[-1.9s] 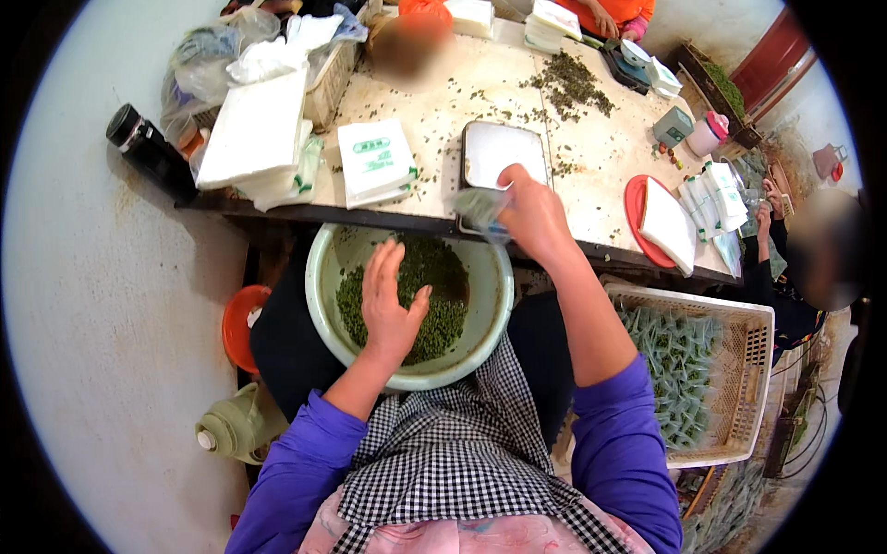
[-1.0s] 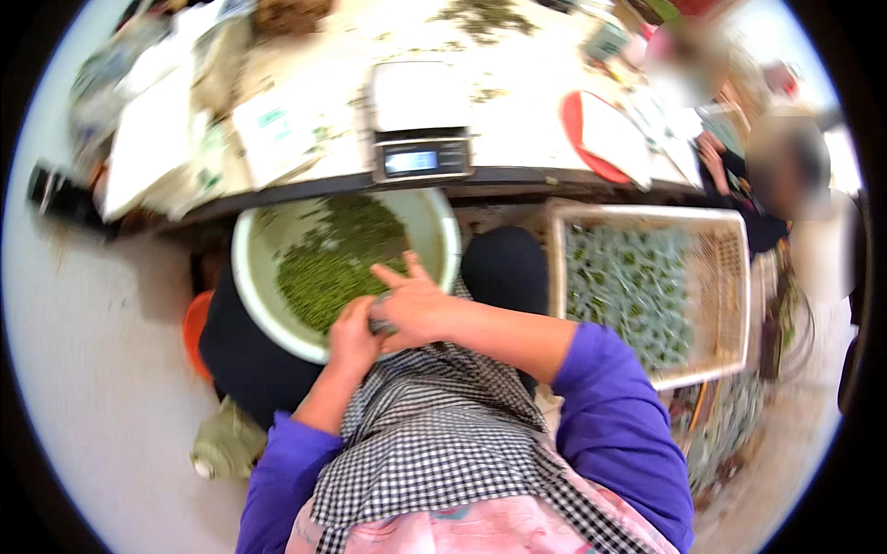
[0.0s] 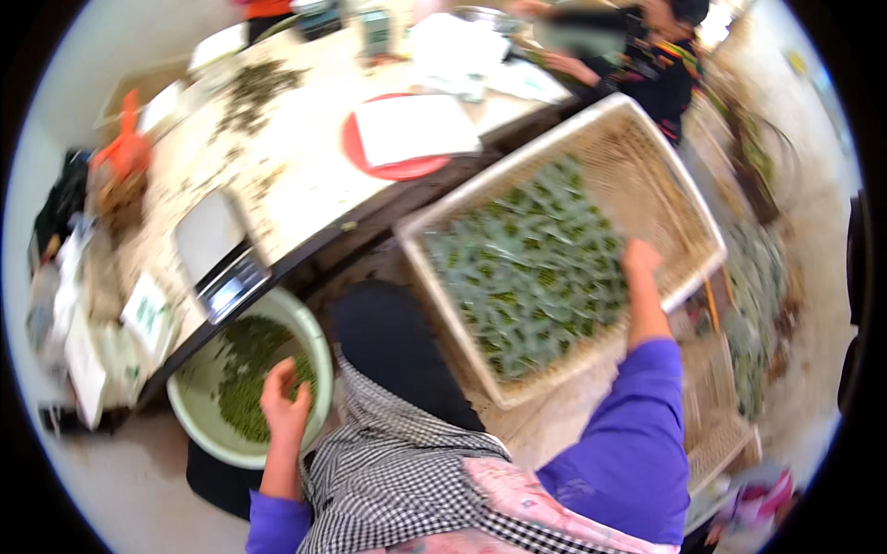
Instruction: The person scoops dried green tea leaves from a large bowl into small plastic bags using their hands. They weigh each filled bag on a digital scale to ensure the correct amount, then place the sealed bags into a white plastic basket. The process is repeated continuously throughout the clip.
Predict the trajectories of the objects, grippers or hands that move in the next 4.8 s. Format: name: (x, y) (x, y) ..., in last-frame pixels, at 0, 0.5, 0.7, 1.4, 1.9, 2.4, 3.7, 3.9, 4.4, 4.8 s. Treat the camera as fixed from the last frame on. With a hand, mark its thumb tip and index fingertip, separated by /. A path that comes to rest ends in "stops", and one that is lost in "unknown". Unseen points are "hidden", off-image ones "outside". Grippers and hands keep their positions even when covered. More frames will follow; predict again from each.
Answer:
small clear plastic bag: hidden hidden hidden (149, 319) (223, 374) (178, 419) (239, 418) (254, 417) stops
handful of green tea leaves: hidden hidden hidden hidden hidden hidden (213, 379) (217, 401) (217, 414) hidden
left hand: (302, 387)/(289, 366) (179, 343)/(168, 338) (166, 338)/(162, 335) (172, 343)/(165, 349) (241, 416)/(233, 404) (187, 431)/(183, 434) (244, 431)/(237, 432) (264, 429)/(256, 431) stops
right hand: (630, 249)/(632, 249) (489, 179)/(489, 175) (320, 228)/(314, 224) (173, 323)/(166, 300) (244, 370)/(246, 365) (273, 383)/(280, 372) (199, 380)/(200, 360) (204, 402)/(203, 380) (217, 424)/(206, 401) (243, 412)/(225, 392)

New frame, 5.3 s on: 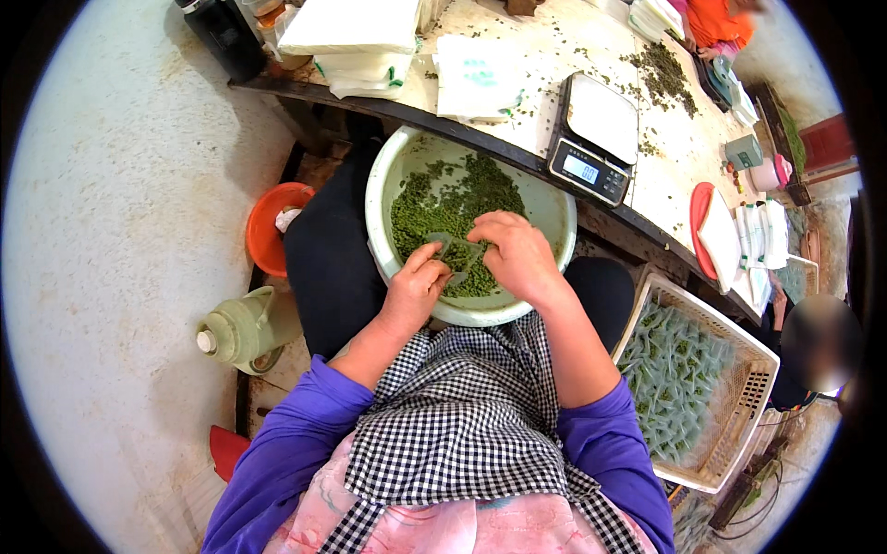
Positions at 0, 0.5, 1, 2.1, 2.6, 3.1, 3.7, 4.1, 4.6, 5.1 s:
small clear plastic bag: (456, 256) (534, 188) (596, 128) stops
left hand: (444, 276)/(443, 271) (430, 253)/(435, 239) (444, 200)/(444, 192) (573, 175)/(578, 159) (577, 146)/(574, 142) (496, 228)/(498, 217) (485, 221)/(484, 214) (444, 199)/(446, 197) (457, 221)/(460, 208) (528, 208)/(523, 209)
right hand: (488, 251)/(473, 232) (568, 200)/(569, 190) (538, 227)/(537, 221) (501, 256)/(503, 245) (501, 257)/(504, 244) (513, 249)/(516, 237) (595, 146)/(619, 136) (552, 220)/(557, 217) (533, 231)/(537, 228) (554, 230)/(558, 227)

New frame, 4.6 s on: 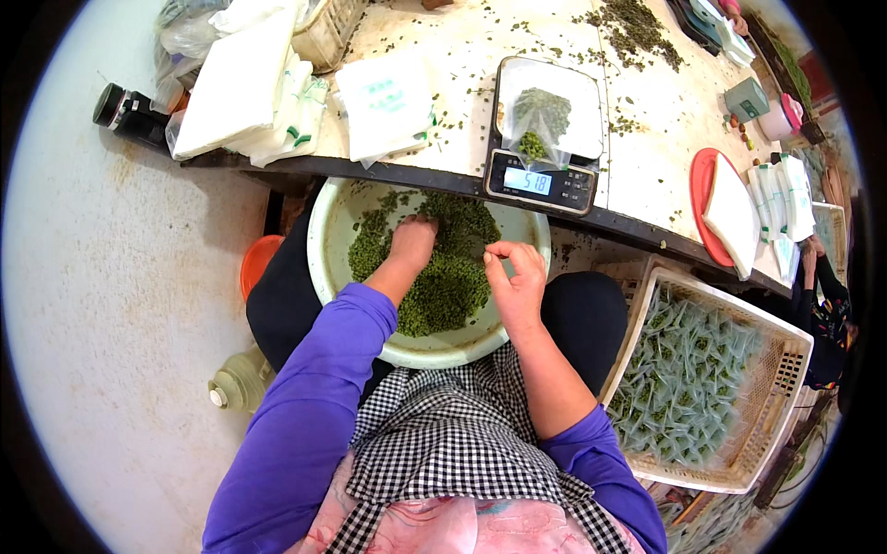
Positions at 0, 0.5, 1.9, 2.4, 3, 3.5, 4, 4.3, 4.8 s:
left hand: (430, 244)/(432, 230) (480, 232)/(476, 233) (393, 234)/(390, 231) (396, 207)/(395, 209) (435, 264)/(437, 267) (449, 271)/(449, 274) (504, 146)/(512, 150) (466, 232)/(470, 226) (461, 264)/(465, 256)
right hand: (489, 258)/(493, 254) (512, 253)/(516, 249) (468, 258)/(469, 257) (460, 265)/(459, 256) (454, 298)/(459, 274) (487, 285)/(487, 258) (488, 278)/(493, 255) (512, 262)/(518, 250) (555, 128)/(563, 110)

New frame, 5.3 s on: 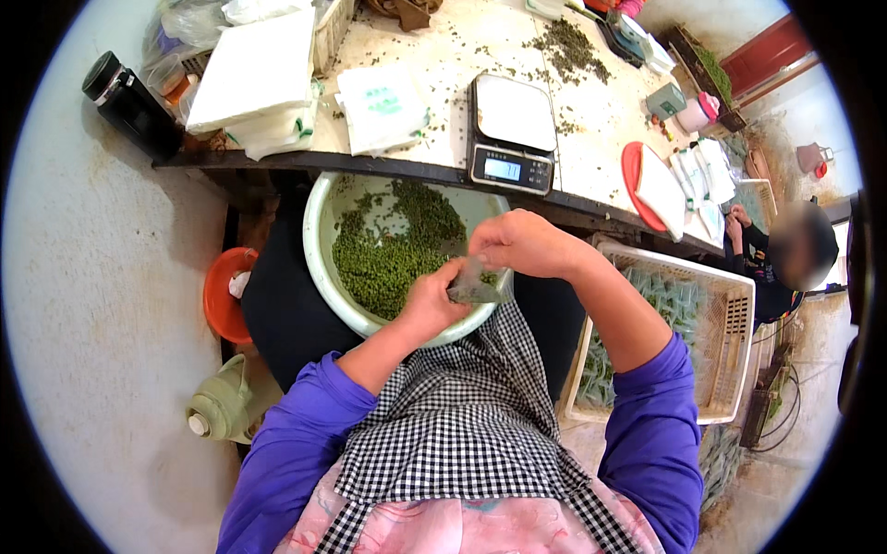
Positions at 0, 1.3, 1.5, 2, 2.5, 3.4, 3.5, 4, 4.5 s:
small clear plastic bag: (477, 281) (703, 307) (708, 375) hidden hidden hidden hidden hidden hidden
small clear plastic bag: hidden hidden hidden hidden (373, 102) (402, 204) (406, 227) (347, 258) (313, 217)
left hand: (469, 309)/(470, 265) (466, 273)/(480, 239) (450, 273)/(462, 244) (448, 251)/(451, 239) (376, 142)/(376, 134) (422, 252)/(426, 248) (432, 280)/(435, 273) (344, 277)/(348, 269) (304, 236)/(296, 231)
right hand: (487, 259)/(483, 247) (698, 315)/(697, 312) (706, 380)/(706, 378) (700, 374)/(702, 375) (575, 179)/(578, 172) (424, 218)/(432, 220) (431, 237)/(436, 239) (418, 265)/(422, 266) (370, 217)/(380, 200)

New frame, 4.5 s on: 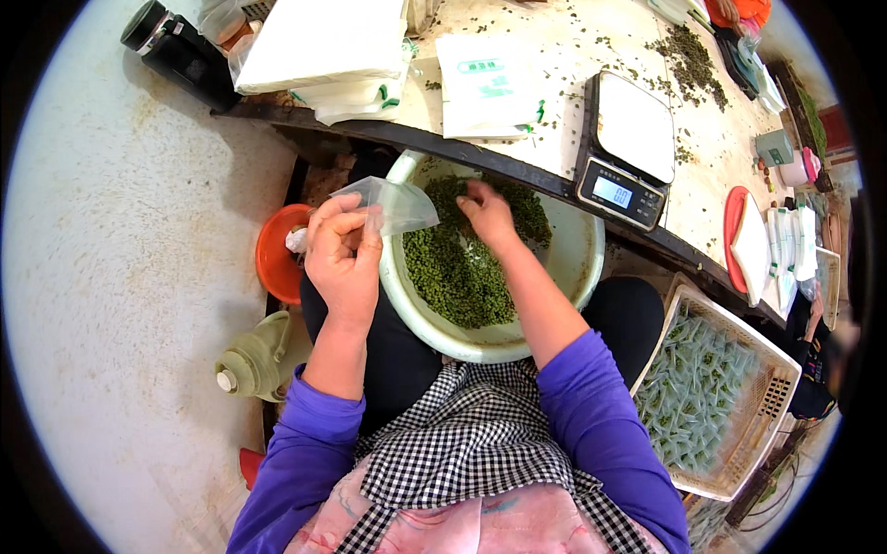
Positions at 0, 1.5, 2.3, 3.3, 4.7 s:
small clear plastic bag: (389, 205) (465, 281) (471, 283) (486, 255) (644, 124)
left hand: (375, 224)/(367, 218) (453, 305)/(453, 298) (461, 312)/(464, 308) (451, 262)/(455, 243) (443, 203)/(440, 197)
right hand: (454, 202)/(467, 183) (483, 286)/(503, 237) (483, 290)/(485, 257) (537, 249)/(537, 234) (579, 238)/(580, 227)

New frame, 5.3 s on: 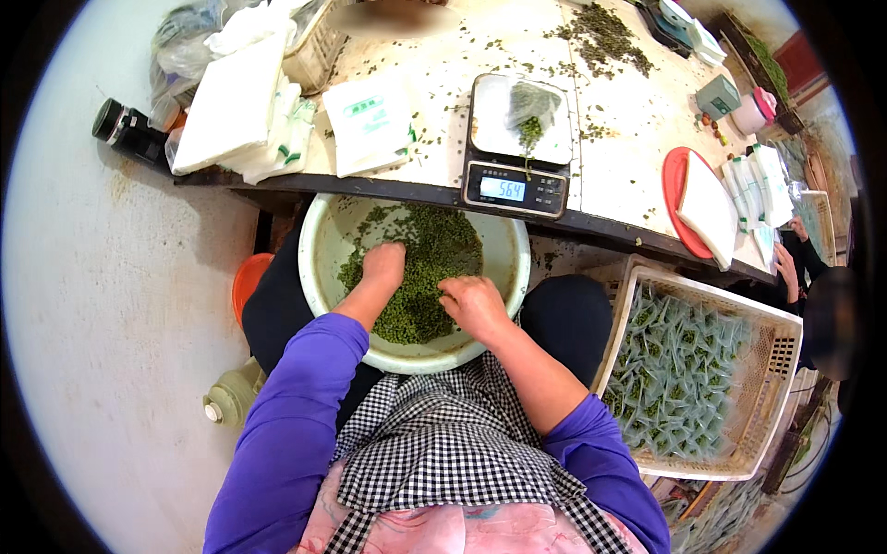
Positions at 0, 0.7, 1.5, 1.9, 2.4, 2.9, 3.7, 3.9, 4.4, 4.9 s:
left hand: (399, 262)/(392, 257) (503, 181)/(495, 175) (511, 169)/(505, 163) (451, 232)/(447, 215) (526, 156)/(518, 141) (499, 178)/(492, 176) (515, 161)/(512, 148) (506, 178)/(502, 168) (503, 150)/(526, 139) (506, 162)/(519, 150)

